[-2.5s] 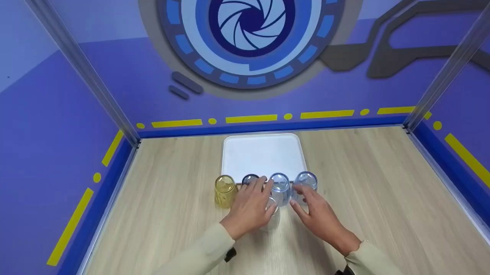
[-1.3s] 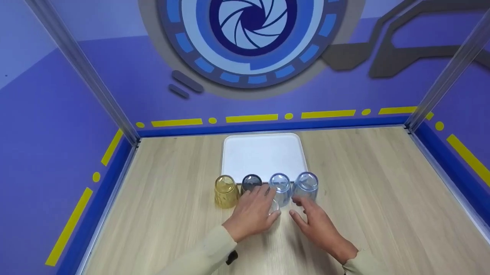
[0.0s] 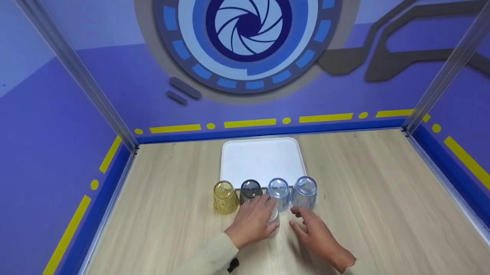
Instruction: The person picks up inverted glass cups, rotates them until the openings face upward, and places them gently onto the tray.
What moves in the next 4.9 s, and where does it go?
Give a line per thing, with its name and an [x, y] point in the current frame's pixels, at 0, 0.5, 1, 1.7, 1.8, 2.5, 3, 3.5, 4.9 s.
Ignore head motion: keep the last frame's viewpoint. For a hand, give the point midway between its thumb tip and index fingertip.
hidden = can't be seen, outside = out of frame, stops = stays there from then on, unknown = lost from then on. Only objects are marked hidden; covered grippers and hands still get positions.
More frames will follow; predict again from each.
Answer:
right hand: [292, 217] [292, 220] [292, 221] [293, 223] [293, 223] [293, 225] stops

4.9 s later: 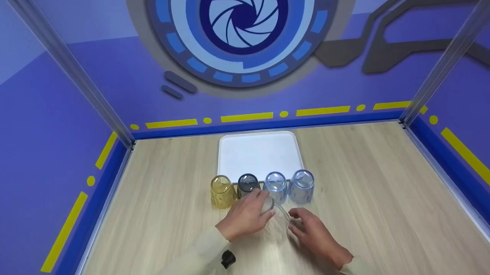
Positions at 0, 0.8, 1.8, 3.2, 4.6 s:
clear colorless glass cup: [276, 213] [278, 213] [281, 215] [282, 217] [284, 208]
right hand: [291, 221] [290, 219] [294, 215] [298, 214] [303, 207]

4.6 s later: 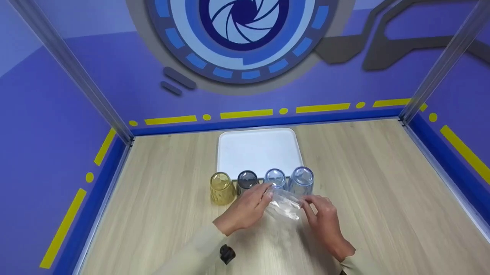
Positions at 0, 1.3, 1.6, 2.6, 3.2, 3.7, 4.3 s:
left hand: [275, 190] [279, 193] [282, 195] [290, 209] stops

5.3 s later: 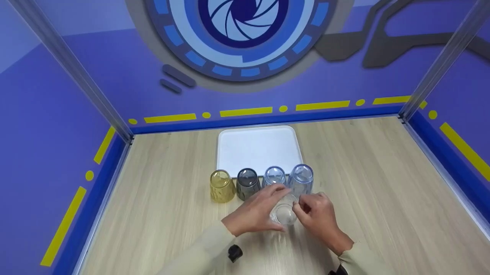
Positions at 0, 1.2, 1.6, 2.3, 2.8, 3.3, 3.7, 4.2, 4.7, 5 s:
clear colorless glass cup: [285, 211] [282, 209] [281, 208] [279, 202] [279, 198] [278, 194] [276, 190] [275, 186] [274, 182] [274, 180]
left hand: [291, 210] [291, 210] [290, 210] [287, 205] [289, 200] [287, 197] [286, 194] [285, 189] [282, 184] [282, 181]
right hand: [303, 209] [305, 206] [307, 206] [309, 204] [308, 202] [308, 199] [308, 197] stops

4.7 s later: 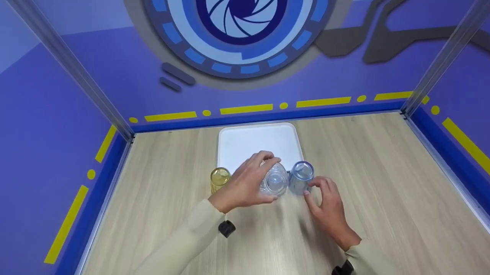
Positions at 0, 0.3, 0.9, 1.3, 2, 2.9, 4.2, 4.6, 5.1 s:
clear colorless glass cup: [274, 180] [273, 177] [271, 173] [270, 170] [267, 166] [263, 162] [256, 157] [254, 157] [250, 156]
left hand: [282, 181] [282, 179] [279, 174] [278, 171] [274, 168] [270, 164] [264, 159] [262, 158] [258, 157]

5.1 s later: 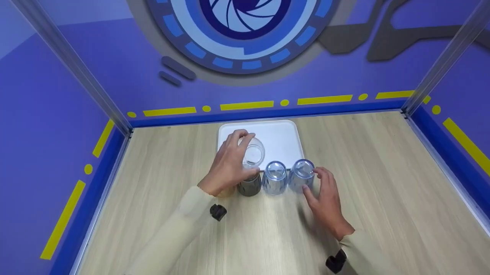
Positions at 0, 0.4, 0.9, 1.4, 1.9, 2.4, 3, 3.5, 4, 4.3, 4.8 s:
clear colorless glass cup: [252, 153] [249, 152] [247, 152] [244, 150] [242, 151] [240, 149] [238, 149] [236, 149] stops
left hand: [260, 154] [257, 153] [256, 152] [252, 151] [250, 151] [248, 150] [246, 149] [243, 149] stops

